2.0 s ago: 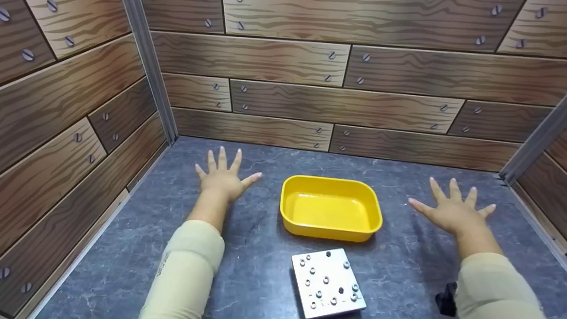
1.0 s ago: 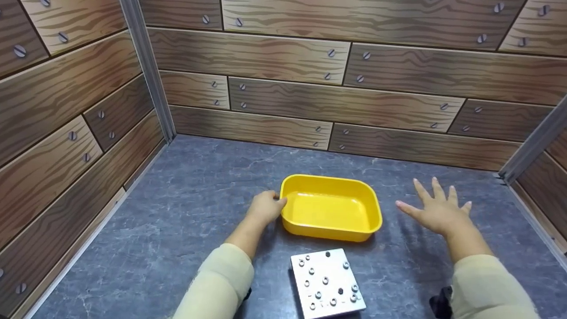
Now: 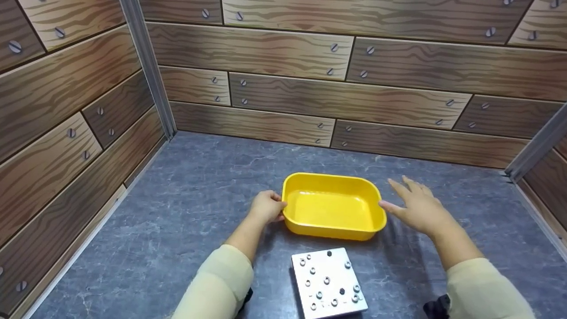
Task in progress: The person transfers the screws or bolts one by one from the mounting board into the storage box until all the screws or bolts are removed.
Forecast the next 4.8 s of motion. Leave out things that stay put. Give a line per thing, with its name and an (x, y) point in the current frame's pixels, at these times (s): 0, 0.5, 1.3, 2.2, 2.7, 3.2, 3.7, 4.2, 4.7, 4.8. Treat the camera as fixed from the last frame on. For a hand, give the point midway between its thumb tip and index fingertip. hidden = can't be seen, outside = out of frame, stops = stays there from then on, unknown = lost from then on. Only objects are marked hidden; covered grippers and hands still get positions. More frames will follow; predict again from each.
black screw: (330, 253) (330, 253) (330, 253) (330, 253) (330, 253) (330, 251) (332, 239) (334, 227) (337, 215) (338, 210)
right hand: (390, 194) (364, 207) (347, 253) (345, 263) (336, 256) (336, 256) (334, 255) (337, 244) (345, 217) (346, 213)

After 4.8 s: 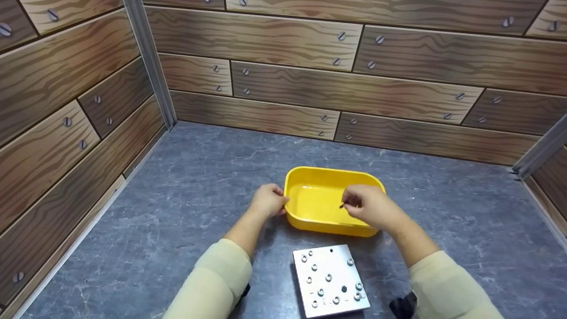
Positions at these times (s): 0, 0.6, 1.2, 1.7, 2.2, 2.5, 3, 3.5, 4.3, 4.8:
black screw: (342, 206) (347, 213) (353, 212) stops
right hand: (350, 209) (360, 217) (364, 215) (364, 214) (363, 210) (360, 207) (347, 225) (334, 243) (316, 255) (318, 254)

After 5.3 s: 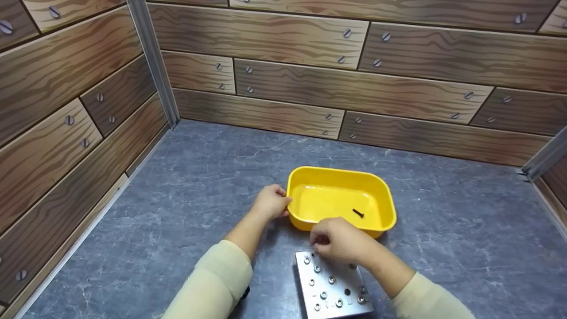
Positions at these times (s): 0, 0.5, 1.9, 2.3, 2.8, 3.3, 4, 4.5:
short silver screw: (313, 247) (336, 215) (356, 206) (356, 205) (358, 205) (345, 195) stops
right hand: (320, 248) (344, 220) (368, 209) (368, 207) (372, 205) (375, 202) (372, 206) (349, 218)

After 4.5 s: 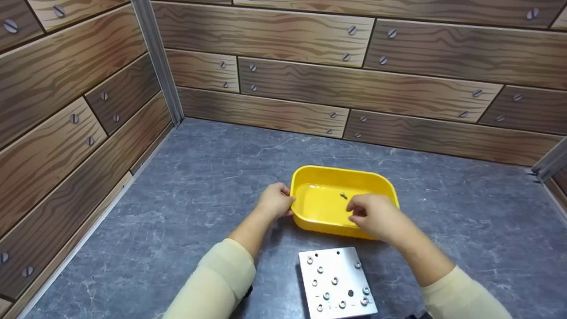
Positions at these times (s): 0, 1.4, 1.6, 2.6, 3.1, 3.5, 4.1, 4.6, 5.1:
medium silver screw: (309, 261) (310, 260) (311, 260) (311, 254) (321, 235) (341, 214) (360, 201) (360, 205) (360, 206)
right hand: (354, 218) (318, 262) (319, 262) (319, 256) (329, 238) (351, 219) (369, 205) (367, 207) (371, 210)

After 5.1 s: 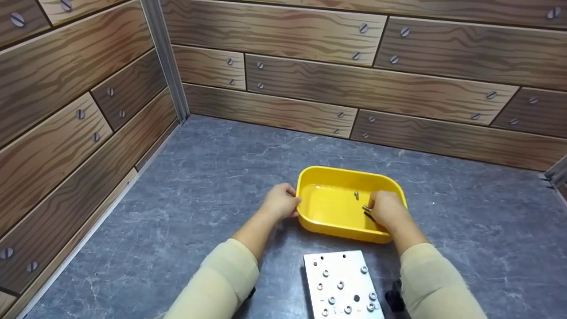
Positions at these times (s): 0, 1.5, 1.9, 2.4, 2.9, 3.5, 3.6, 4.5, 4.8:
right hand: (378, 212) (355, 229) (340, 252) (327, 283) stops

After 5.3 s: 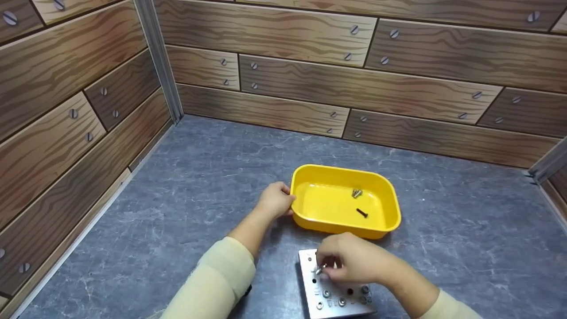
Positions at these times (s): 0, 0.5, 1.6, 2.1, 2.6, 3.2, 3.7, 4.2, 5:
long silver screw: (319, 269) (335, 232) (345, 206) (347, 206) (348, 207) (324, 210) stops
right hand: (329, 270) (345, 237) (356, 212) (358, 214) (359, 212) (357, 209) (349, 219) (342, 260) (340, 281)

